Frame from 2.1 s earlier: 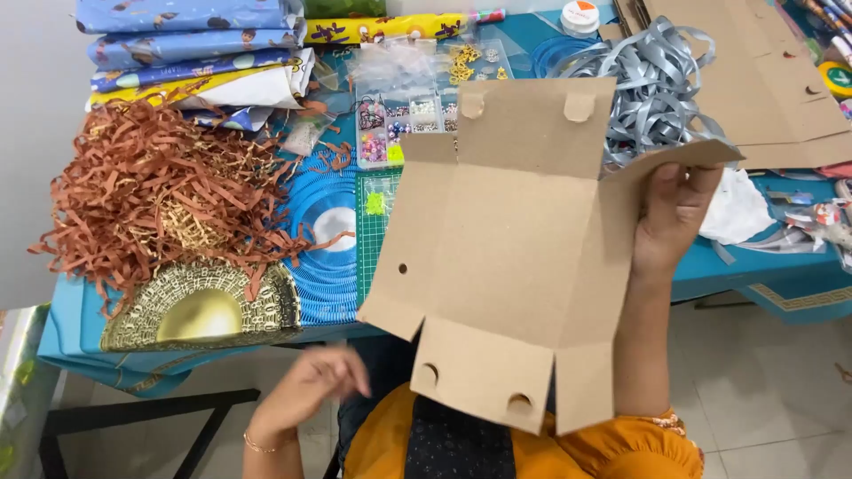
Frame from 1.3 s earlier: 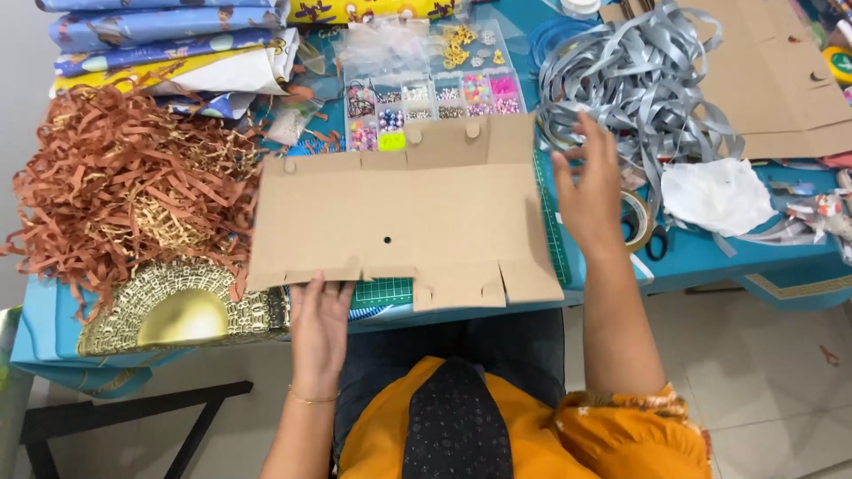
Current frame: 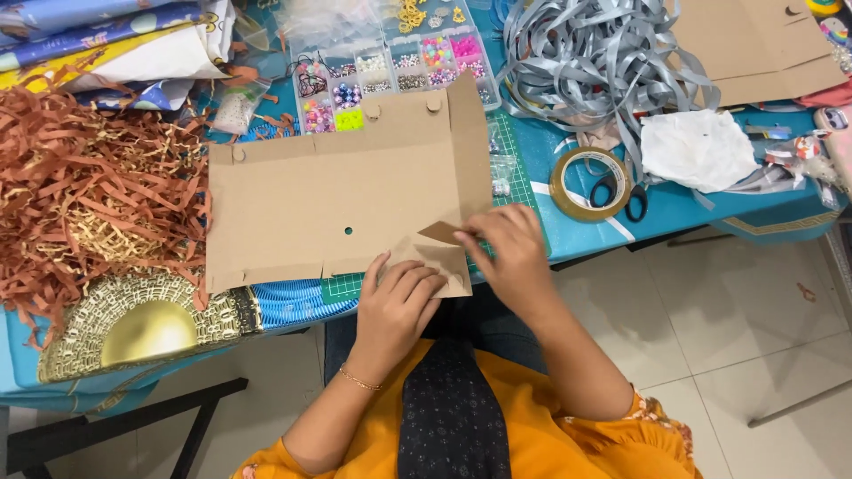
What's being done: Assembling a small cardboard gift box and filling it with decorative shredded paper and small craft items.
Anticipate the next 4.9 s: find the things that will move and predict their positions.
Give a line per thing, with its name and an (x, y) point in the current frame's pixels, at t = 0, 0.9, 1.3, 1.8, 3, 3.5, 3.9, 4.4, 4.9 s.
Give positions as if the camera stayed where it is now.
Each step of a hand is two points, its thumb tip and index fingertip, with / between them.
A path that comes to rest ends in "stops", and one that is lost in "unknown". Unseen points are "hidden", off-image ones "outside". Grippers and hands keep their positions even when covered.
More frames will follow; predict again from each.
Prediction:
left hand: (442, 287)/(444, 279) (442, 259)/(446, 273) (445, 260)/(445, 274) (448, 260)/(444, 275) (448, 248)/(445, 245) (446, 252)/(451, 233) stops
right hand: (458, 235)/(459, 227) (463, 245)/(450, 241) (459, 247)/(451, 242) (455, 248)/(447, 247) (469, 255)/(462, 238) (469, 256)/(465, 248) (470, 249)/(467, 245) (471, 248)/(469, 240) (471, 244)/(463, 232)

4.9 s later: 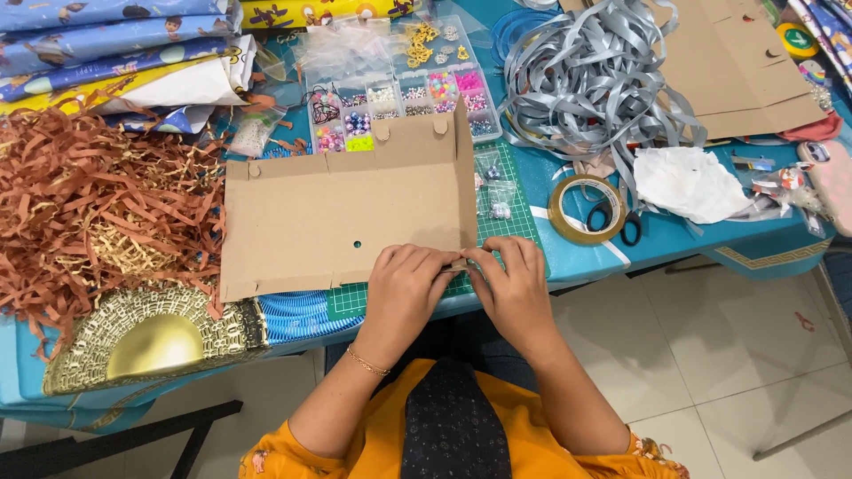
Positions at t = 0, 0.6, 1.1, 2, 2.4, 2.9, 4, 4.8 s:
brown cardboard gift box: (354, 213) (353, 214) (354, 217) (356, 212) (349, 212) (351, 229) (369, 212) (376, 207)
left hand: (451, 271)/(456, 255) (450, 270)/(456, 255) (452, 276)/(454, 262) (460, 261)/(460, 260) (463, 260)/(460, 258) (341, 310)/(340, 286) (369, 266)/(382, 254) (400, 263)/(407, 250)
right hand: (474, 265)/(467, 253) (474, 265)/(468, 260) (471, 268)/(468, 262) (479, 273)/(479, 271) (474, 269)/(472, 251) (469, 278)/(455, 261) (406, 275)/(406, 280) (409, 276)/(412, 283)

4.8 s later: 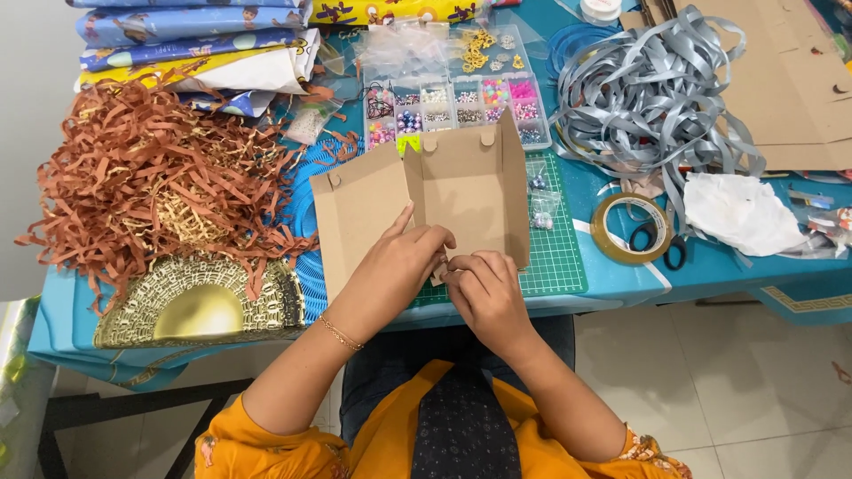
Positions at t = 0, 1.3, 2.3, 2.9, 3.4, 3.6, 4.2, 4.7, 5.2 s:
brown cardboard gift box: (423, 202) (431, 207) (436, 216) (434, 200) (420, 224) (425, 236) (412, 247) (483, 216) (482, 211)
left hand: (441, 259)/(449, 247) (434, 277)/(436, 269) (440, 281)/(430, 289) (346, 143)/(362, 138) (442, 343)/(449, 328) (430, 354)/(415, 356) (368, 349)/(372, 351) (460, 286)/(451, 276) (450, 294)/(441, 290)
right hand: (448, 273)/(451, 280) (452, 268)/(450, 269) (522, 163)/(531, 137) (490, 317)/(519, 276) (487, 342)/(476, 300) (490, 307)/(481, 274) (483, 327)/(481, 312) (493, 317)/(490, 302) (463, 311)/(458, 303)

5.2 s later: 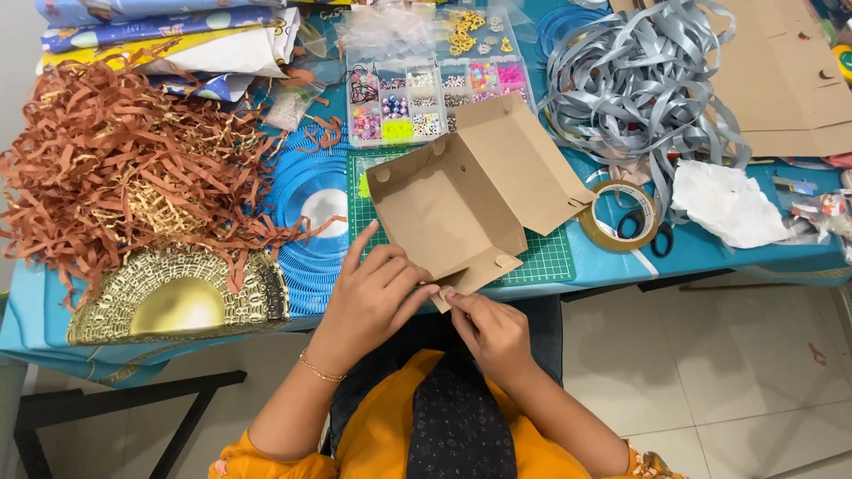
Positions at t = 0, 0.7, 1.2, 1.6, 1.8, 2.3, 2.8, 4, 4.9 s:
left hand: (436, 284)/(427, 280) (441, 270)/(432, 272) (441, 267)/(431, 275) (445, 273)/(434, 279) (446, 271)/(435, 277) (449, 270)/(437, 276) (449, 269)/(439, 274) (438, 265)/(434, 267) (440, 278)/(432, 274)
right hand: (449, 301)/(444, 294) (446, 291)/(445, 294) (446, 289)/(448, 296) (446, 287)/(450, 295) (448, 288)/(452, 295) (452, 284)/(452, 290) (453, 283)/(452, 286) (459, 277)/(449, 257) (457, 278)/(448, 266)

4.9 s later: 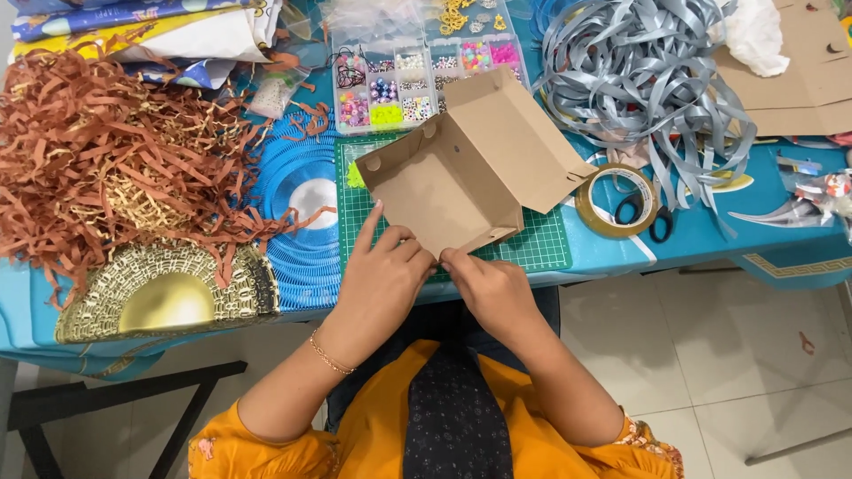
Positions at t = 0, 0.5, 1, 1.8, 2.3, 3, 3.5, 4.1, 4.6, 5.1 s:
brown cardboard gift box: (466, 170) (472, 161) (468, 168) (451, 172) (433, 182) (424, 193) (415, 198) stops
left hand: (433, 265)/(426, 262) (488, 239)/(483, 226) (469, 272)/(464, 268) (466, 265)/(462, 258) (462, 237)/(463, 224) (439, 243)/(439, 247) (441, 241)/(440, 247) (441, 241)/(442, 249) (438, 245)/(445, 249) (449, 287)/(446, 263)
right hand: (451, 265)/(441, 253) (536, 227)/(521, 210) (520, 220)/(519, 215) (493, 229)/(489, 222) (477, 246)/(461, 231) (457, 254)/(456, 265) (453, 253)/(454, 260) (454, 253)/(453, 259) (468, 255)/(456, 239) (470, 258)/(461, 246)

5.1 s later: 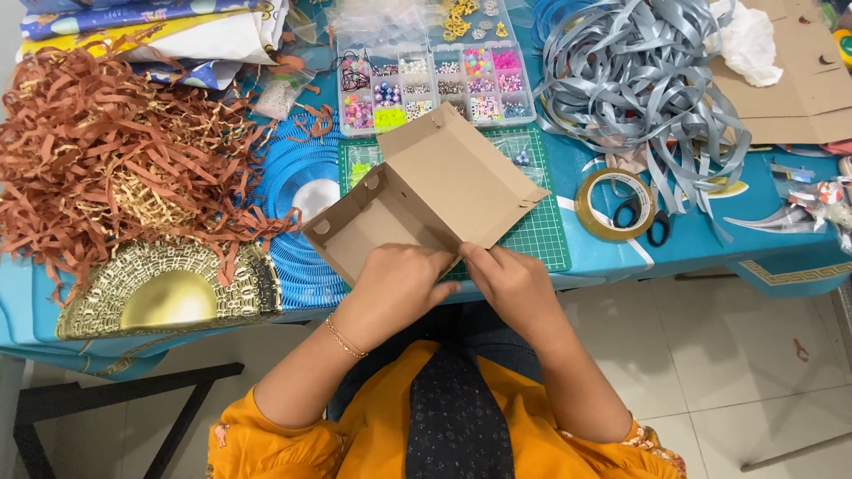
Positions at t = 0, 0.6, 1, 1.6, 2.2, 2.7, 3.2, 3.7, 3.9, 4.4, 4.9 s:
brown cardboard gift box: (421, 200) (438, 206) (437, 196) (426, 181) (437, 204) (452, 204) (465, 209) stops
left hand: (451, 288)/(448, 264) (340, 193)/(316, 165) (337, 176)/(347, 159) (397, 209)/(372, 173) (348, 238)/(335, 189) (347, 226)/(357, 189) (376, 237)/(376, 232) (379, 238)/(376, 243) (384, 239)/(382, 245) (402, 244)/(396, 244) (399, 242)/(386, 229)
right hand: (472, 259)/(463, 248) (484, 254)/(475, 243) (502, 189)/(496, 182) (422, 199)/(421, 159) (385, 217)/(362, 177) (382, 209)/(378, 194) (397, 230)/(408, 220) (409, 238)/(410, 235) (411, 236)/(413, 235) (413, 247)/(413, 230) (418, 226)/(407, 230)

